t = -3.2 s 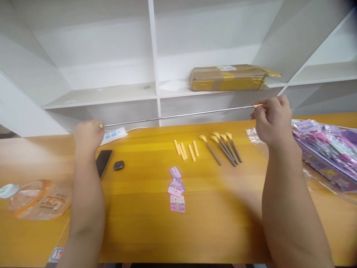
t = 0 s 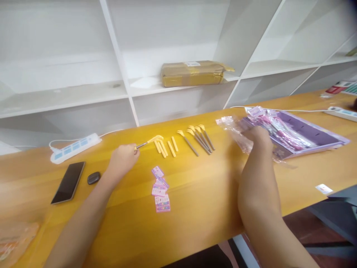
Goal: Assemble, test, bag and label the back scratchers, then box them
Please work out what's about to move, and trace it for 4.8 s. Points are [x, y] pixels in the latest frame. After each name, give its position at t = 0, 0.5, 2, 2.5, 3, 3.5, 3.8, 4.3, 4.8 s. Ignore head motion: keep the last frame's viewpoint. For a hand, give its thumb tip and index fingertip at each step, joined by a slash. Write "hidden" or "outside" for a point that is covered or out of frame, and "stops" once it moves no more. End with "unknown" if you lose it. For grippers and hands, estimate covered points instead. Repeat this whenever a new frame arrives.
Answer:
telescopic back scratcher with yellow handle: [141, 146] [145, 139] [169, 142] [166, 140] [166, 140] [165, 140] [160, 145] [130, 143] [120, 144]
clear plastic bag: [240, 136] [206, 121] [110, 138] [107, 139] [103, 144] [102, 143] [114, 145] [104, 143] [78, 139]
left hand: [136, 150]/[135, 154] [152, 153]/[153, 152] [119, 134]/[114, 142] [114, 134]/[112, 145] [115, 135]/[113, 143] [129, 143]/[125, 141] [142, 151]/[139, 148] [128, 143]/[127, 144] [127, 141]/[127, 142]
right hand: [240, 131]/[248, 132] [204, 103]/[197, 107] [173, 146]/[173, 149] [172, 144]/[171, 145] [171, 144]/[172, 145] [168, 143]/[169, 144] [161, 149]/[160, 142] [166, 145]/[178, 153] [167, 146]/[168, 153]

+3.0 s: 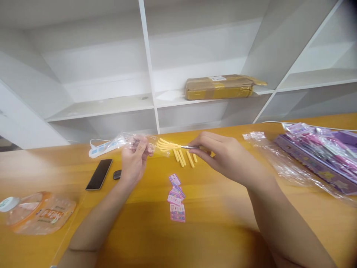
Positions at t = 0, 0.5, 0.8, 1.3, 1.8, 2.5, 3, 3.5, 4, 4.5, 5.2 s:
telescopic back scratcher with yellow handle: [189, 147] [188, 147] [182, 151] [156, 146] [149, 145] [135, 141] [136, 140] [148, 143] [154, 143] [151, 145] [148, 148]
clear plastic bag: [137, 143] [136, 143] [144, 145] [137, 143] [121, 137] [129, 136] [130, 136] [141, 137] [151, 138] [145, 140] [141, 144]
left hand: [148, 137]/[143, 143] [156, 145]/[153, 143] [166, 154]/[163, 151] [156, 145]/[154, 146] [155, 143]/[154, 144] [163, 150]/[164, 149] [162, 147]/[164, 147] [176, 158]/[175, 161] [176, 162]/[175, 167] [180, 166]/[178, 169] [181, 167]/[177, 172]
right hand: [193, 151]/[194, 152] [191, 150]/[191, 151] [183, 155]/[182, 148] [188, 151]/[199, 161] [189, 152]/[190, 159] [179, 158]/[173, 147] [188, 153]/[183, 155] [182, 156]/[178, 159] [178, 159]/[176, 159] [180, 155]/[178, 153] [176, 161]/[186, 160]

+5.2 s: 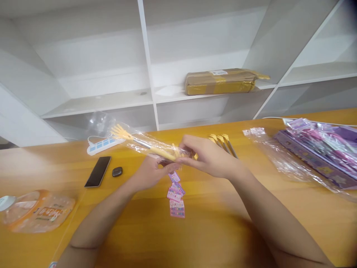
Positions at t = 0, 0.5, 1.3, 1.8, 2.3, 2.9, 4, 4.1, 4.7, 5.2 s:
telescopic back scratcher with yellow handle: [146, 145] [148, 148] [159, 181] [153, 203] [157, 234] [159, 248] [160, 251] [160, 250] [162, 244] [160, 246]
clear plastic bag: [139, 141] [140, 142] [156, 172] [152, 196] [158, 230] [160, 241] [161, 241] [162, 241] stops
pink label card: [174, 197] [174, 197] hidden hidden [175, 190] [174, 190] [173, 176] [171, 177] [166, 183] [165, 185]
left hand: [180, 164]/[177, 169] [180, 167]/[177, 173] [165, 213]/[166, 223] [149, 170]/[148, 168] [154, 180]/[154, 175] [155, 182]/[153, 182] [158, 195]/[164, 185] [157, 196]/[164, 185] [148, 196]/[166, 182] [144, 192]/[164, 181]
right hand: [176, 159]/[186, 156] [175, 158]/[188, 163] [172, 209]/[178, 218] [169, 206]/[175, 209] [176, 195]/[175, 188] [174, 185]/[179, 184] [179, 181]/[183, 179] [177, 183]/[182, 180] [175, 185]/[175, 185] [174, 187]/[174, 186]

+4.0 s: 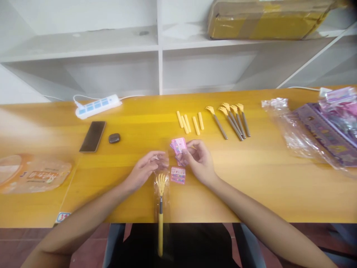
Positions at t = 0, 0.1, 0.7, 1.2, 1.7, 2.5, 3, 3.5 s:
pink label card: [179, 146] [177, 147] [170, 153] [169, 155] [164, 159] [162, 166] stops
left hand: [159, 164]/[165, 154] [158, 165]/[166, 154] [149, 166]/[169, 152] [144, 161]/[167, 151] [146, 162]/[168, 152] [149, 164]/[170, 152] stops
right hand: [184, 151]/[188, 149] [182, 153]/[187, 150] [178, 155]/[178, 154] [177, 156]/[177, 155] [176, 160]/[172, 159] [174, 169]/[164, 163] [173, 170]/[164, 165] [173, 171]/[161, 163]

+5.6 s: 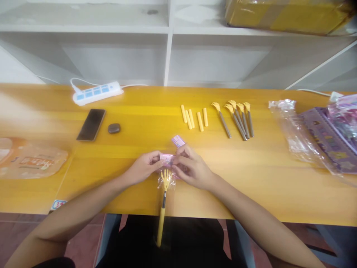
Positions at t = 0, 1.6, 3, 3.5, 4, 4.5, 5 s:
telescopic back scratcher with yellow handle: [163, 205] [169, 175] hidden hidden hidden hidden hidden
clear plastic bag: [165, 201] [166, 171] hidden hidden hidden hidden hidden
pink label card: [167, 160] [149, 137] hidden hidden hidden hidden hidden
metal shaft with yellow claw: [250, 120] [250, 120] [250, 120] [224, 127] [194, 136] [158, 146] [215, 132]
yellow handle sleeve: [184, 114] [184, 114] [184, 114] [184, 114] [173, 135] [160, 165] [158, 153]
right hand: [175, 167]/[174, 167] [173, 193]/[173, 182] [335, 108]/[330, 104] unknown

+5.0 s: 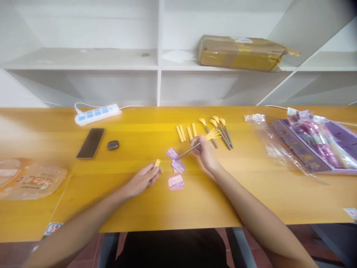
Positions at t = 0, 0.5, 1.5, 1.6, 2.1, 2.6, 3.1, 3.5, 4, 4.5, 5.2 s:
metal shaft with yellow claw: [199, 144] [190, 149] [187, 154] [187, 154] [187, 157] [186, 158] [186, 160] [187, 160] [186, 162] [183, 165] [178, 169]
yellow handle sleeve: [156, 166] [159, 171] [163, 178] [163, 178] [163, 179] [162, 180] hidden hidden hidden hidden hidden
left hand: [159, 166]/[160, 175] [163, 172]/[163, 182] [166, 178]/[165, 188] [166, 178]/[165, 189] [167, 177]/[164, 188] [167, 178]/[165, 189] [167, 179]/[165, 191] stops
right hand: [201, 134]/[192, 147] [195, 139]/[186, 150] [189, 146]/[181, 159] [188, 146]/[181, 160] [187, 148]/[180, 162] [186, 150]/[180, 165] [186, 152]/[179, 167] [187, 153]/[180, 168] [184, 156]/[178, 171] [181, 159]/[174, 173] [175, 164]/[170, 180]

